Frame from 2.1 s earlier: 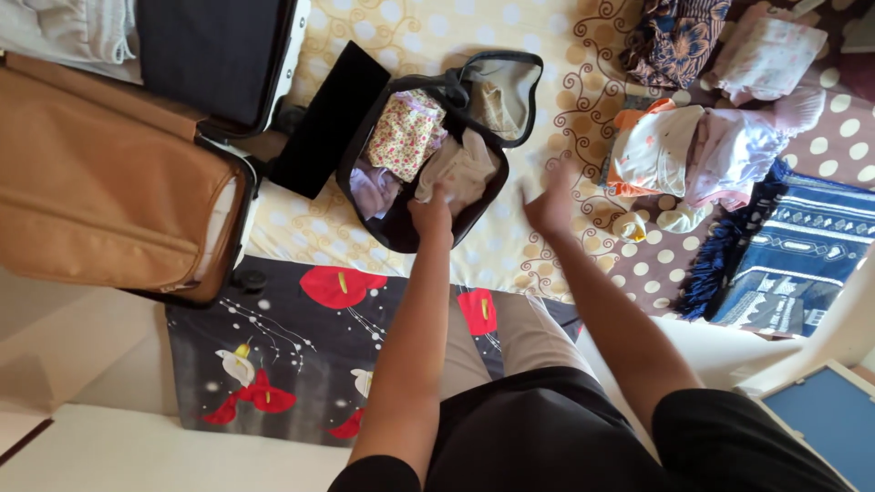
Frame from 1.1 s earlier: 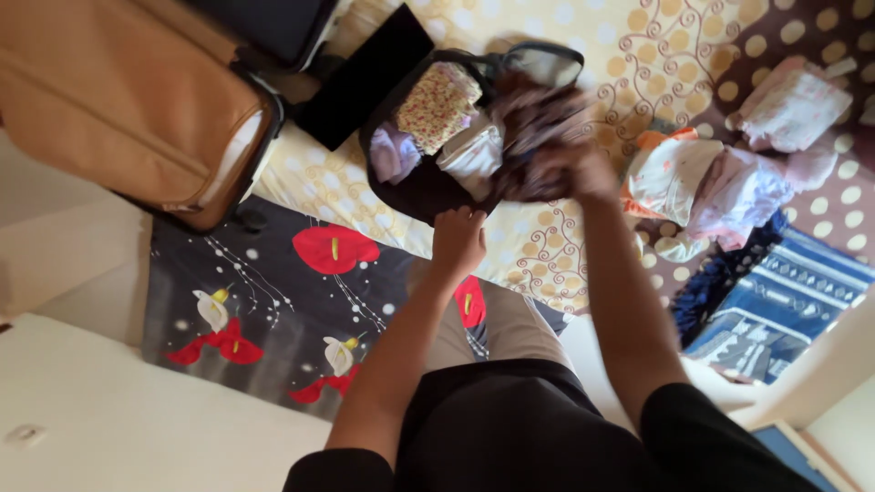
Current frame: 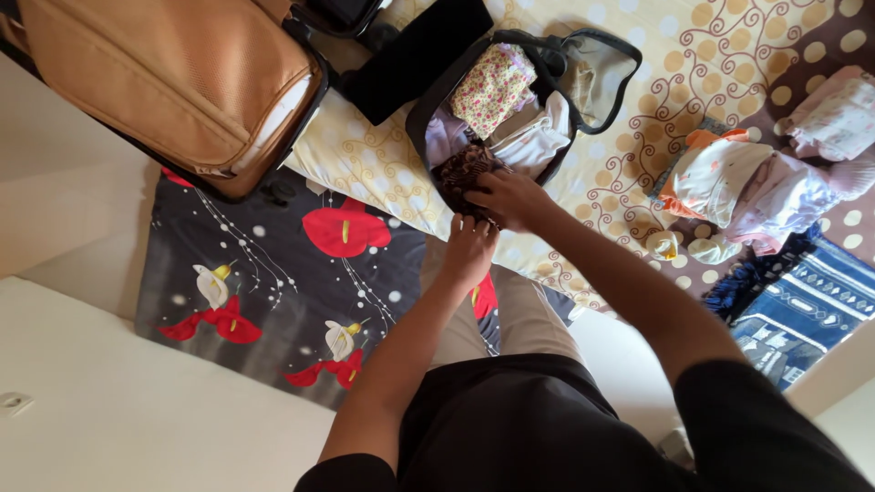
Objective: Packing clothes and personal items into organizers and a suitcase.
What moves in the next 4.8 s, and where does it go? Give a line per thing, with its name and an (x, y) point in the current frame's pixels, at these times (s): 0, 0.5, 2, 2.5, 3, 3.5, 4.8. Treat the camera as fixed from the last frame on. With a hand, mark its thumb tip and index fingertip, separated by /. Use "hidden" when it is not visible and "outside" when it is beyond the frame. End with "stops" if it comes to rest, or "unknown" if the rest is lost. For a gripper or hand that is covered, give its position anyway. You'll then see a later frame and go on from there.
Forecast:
brown batik garment: (465, 175) (472, 172) (454, 160) (454, 160) (454, 160) (454, 160) hidden
folded pale pink printed garment: (834, 116) (834, 116) (495, 181) (466, 195) (479, 185) stops
white and orange folded clothes: (711, 178) (711, 178) (711, 178) (711, 178) (711, 178) (694, 165) (542, 123)
left hand: (488, 240)/(491, 230) (491, 244)/(491, 240) (451, 196)/(421, 201) (445, 202)/(445, 203) (474, 189)/(462, 189) (539, 210)/(535, 199) (546, 153)/(546, 108)
right hand: (490, 208)/(470, 188) (470, 214)/(452, 186) (506, 189)/(488, 157) (465, 199)/(448, 173) (526, 192)/(532, 160) (691, 165)/(714, 158) (553, 202)/(539, 198)

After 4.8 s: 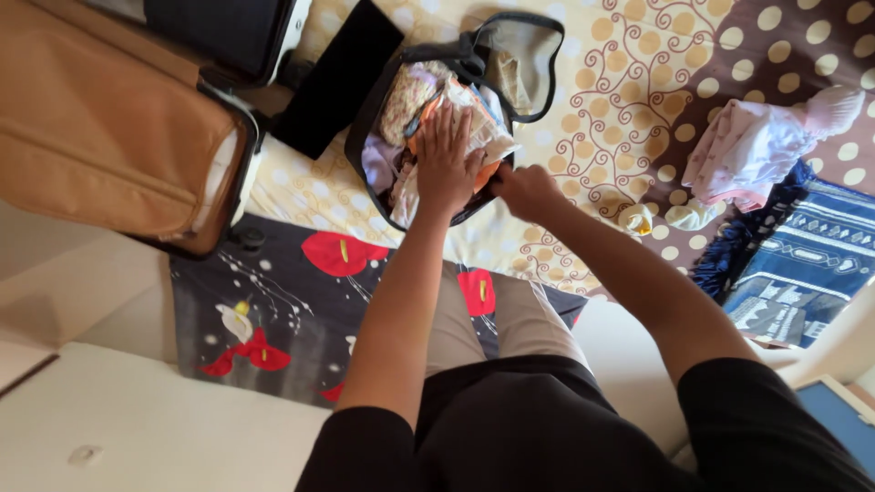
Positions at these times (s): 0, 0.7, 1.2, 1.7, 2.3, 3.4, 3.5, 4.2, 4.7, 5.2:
white and orange folded clothes: (468, 126) (471, 112) (480, 120) (485, 131) (473, 136) stops
small lavender-white garment: (766, 144) (766, 144) (766, 144) (766, 144) (774, 142) (365, 159) (358, 160) (370, 158) stops
rolled yellow and white socks: (634, 219) (634, 219) (634, 219) (634, 219) (634, 219) (634, 219) (634, 219) (634, 219) (504, 170) (400, 158)
left hand: (480, 153)/(466, 110) (501, 145)/(477, 99) (418, 153)/(425, 144) (400, 137)/(412, 96) (504, 188)/(508, 170) (346, 177)/(348, 184) (346, 177)/(348, 188) (406, 173)/(395, 168) (369, 192)/(364, 197) (372, 189)/(369, 191)
right hand: (506, 198)/(492, 196) (522, 150)/(527, 141) (432, 150)/(432, 107) (444, 162)/(440, 131) (766, 150)/(802, 151) (380, 161)/(380, 137) (376, 160)/(378, 141) (545, 196)/(552, 158) (490, 189)/(510, 145) (399, 176)/(404, 147)

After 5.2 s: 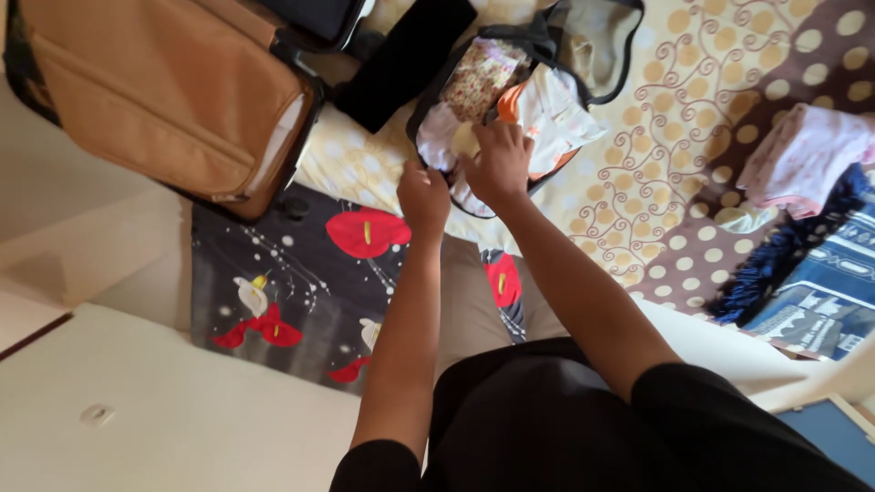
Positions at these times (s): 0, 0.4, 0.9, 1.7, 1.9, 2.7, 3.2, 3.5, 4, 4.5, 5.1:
rolled pale cream socks: (745, 219) (734, 216) (464, 157) (472, 144) (472, 144) (472, 144) (472, 144) (472, 144) (472, 144) (472, 144) hidden
pink striped baby hat: outside outside outside outside outside (513, 110) (439, 120) (438, 122) (438, 122) (438, 122) hidden
folded pink baby clothes: (807, 160) (807, 160) (807, 160) (807, 160) (807, 160) (807, 160) (807, 160) (807, 160) (809, 150) (630, 120) (466, 123)
left hand: (432, 169)/(428, 171) (477, 162)/(479, 133) (423, 167)/(418, 173) (444, 168)/(436, 166) (522, 177)/(518, 170) (420, 130)/(410, 124) (422, 135)/(416, 133) (503, 95)/(497, 62) (532, 99)/(510, 58) (440, 131)/(414, 118) (491, 200)/(469, 169)
right hand: (465, 157)/(475, 127) (707, 206)/(760, 216) (467, 189)/(468, 158) (574, 168)/(577, 155) (858, 180)/outside (492, 146)/(500, 115) (432, 132)/(449, 105) (502, 155)/(516, 120) (749, 146)/(842, 124) (608, 143)/(620, 120) (501, 158)/(460, 138)

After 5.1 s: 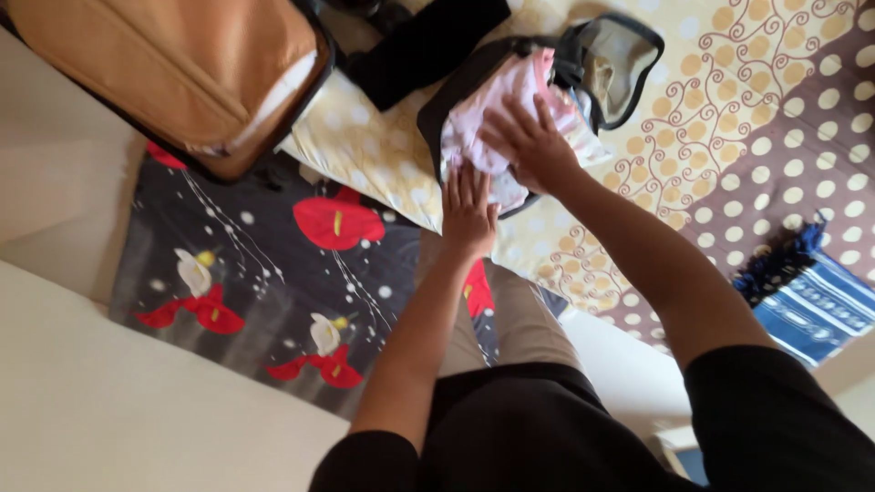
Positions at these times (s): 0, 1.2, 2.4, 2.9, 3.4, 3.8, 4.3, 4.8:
black mesh packing cube: (503, 130) (492, 131) (509, 132) (515, 133) (522, 126) (534, 119) (529, 127) (494, 111)
folded pink baby clothes: (495, 120) (512, 98) (500, 117) stops
small cream-yellow cloth: (602, 79) (594, 77) (450, 153) (461, 167) (457, 182) stops
left hand: (496, 207)/(482, 171) (523, 131)/(516, 87) (431, 169)/(428, 175) (473, 168)/(458, 140) (550, 141)/(545, 94) (560, 106)/(547, 97) (467, 110)/(443, 82) (494, 107)/(501, 77)
right hand: (512, 167)/(477, 138) (593, 99)/(618, 76) (454, 172)/(459, 160) (543, 144)/(543, 140) (561, 194)/(547, 191) (563, 208)/(567, 204) (544, 216)/(541, 213) (558, 60)/(562, 58)

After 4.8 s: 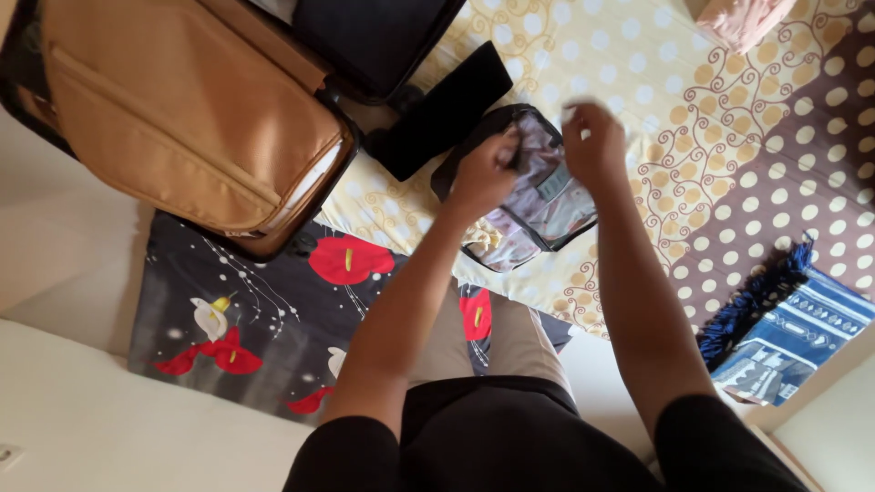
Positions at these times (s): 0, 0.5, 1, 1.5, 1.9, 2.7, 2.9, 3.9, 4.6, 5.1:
black mesh packing cube: (517, 189) (521, 186) (515, 181) (518, 184) (523, 199) (526, 208) (532, 205) (565, 203) (532, 213) (532, 214)
folded peach garment: (745, 21) (745, 21) (745, 21) hidden hidden hidden hidden (607, 292) (560, 216) (605, 238)
left hand: (510, 170)/(514, 143) (497, 132)/(501, 117) (487, 140)/(486, 135) (441, 210)/(434, 210) (443, 221)/(432, 231) (435, 215)/(432, 216) (439, 207)/(435, 199) (564, 240)/(573, 224) (525, 272)/(545, 265) (541, 232)/(573, 214)
right hand: (564, 122)/(567, 119) (534, 127)/(540, 107) (534, 111)/(536, 111) (446, 240)/(458, 232) (440, 241)/(441, 241) (454, 259)/(460, 263) (533, 236)/(528, 230) (565, 283)/(555, 264) (544, 213)/(539, 213) (506, 285)/(503, 281)

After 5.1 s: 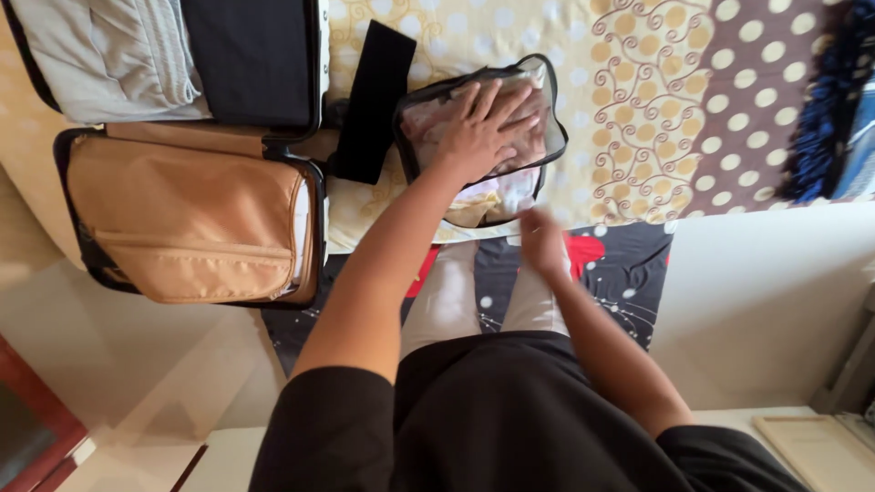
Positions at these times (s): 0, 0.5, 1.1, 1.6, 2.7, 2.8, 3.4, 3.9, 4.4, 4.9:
black mesh packing cube: (476, 139) (479, 137) (483, 139) (481, 138) (477, 133) (476, 136) (461, 121) (460, 119) (466, 132) (475, 143)
left hand: (516, 150)/(536, 114) (422, 193)/(411, 213) (422, 207)/(420, 216) (426, 209)/(428, 217) (485, 179)/(484, 171) (487, 182)/(487, 175) (478, 183)/(478, 177) (454, 201)/(454, 196) (436, 230)/(435, 219) (510, 231)/(508, 231)
right hand: (525, 218)/(521, 216) (440, 238)/(444, 237) (434, 227)/(437, 227) (436, 220)/(438, 220) (484, 226)/(485, 210) (489, 220)/(491, 209) (484, 210)/(490, 198) (460, 209)/(461, 203) (559, 164)/(560, 168) (570, 195)/(572, 201)

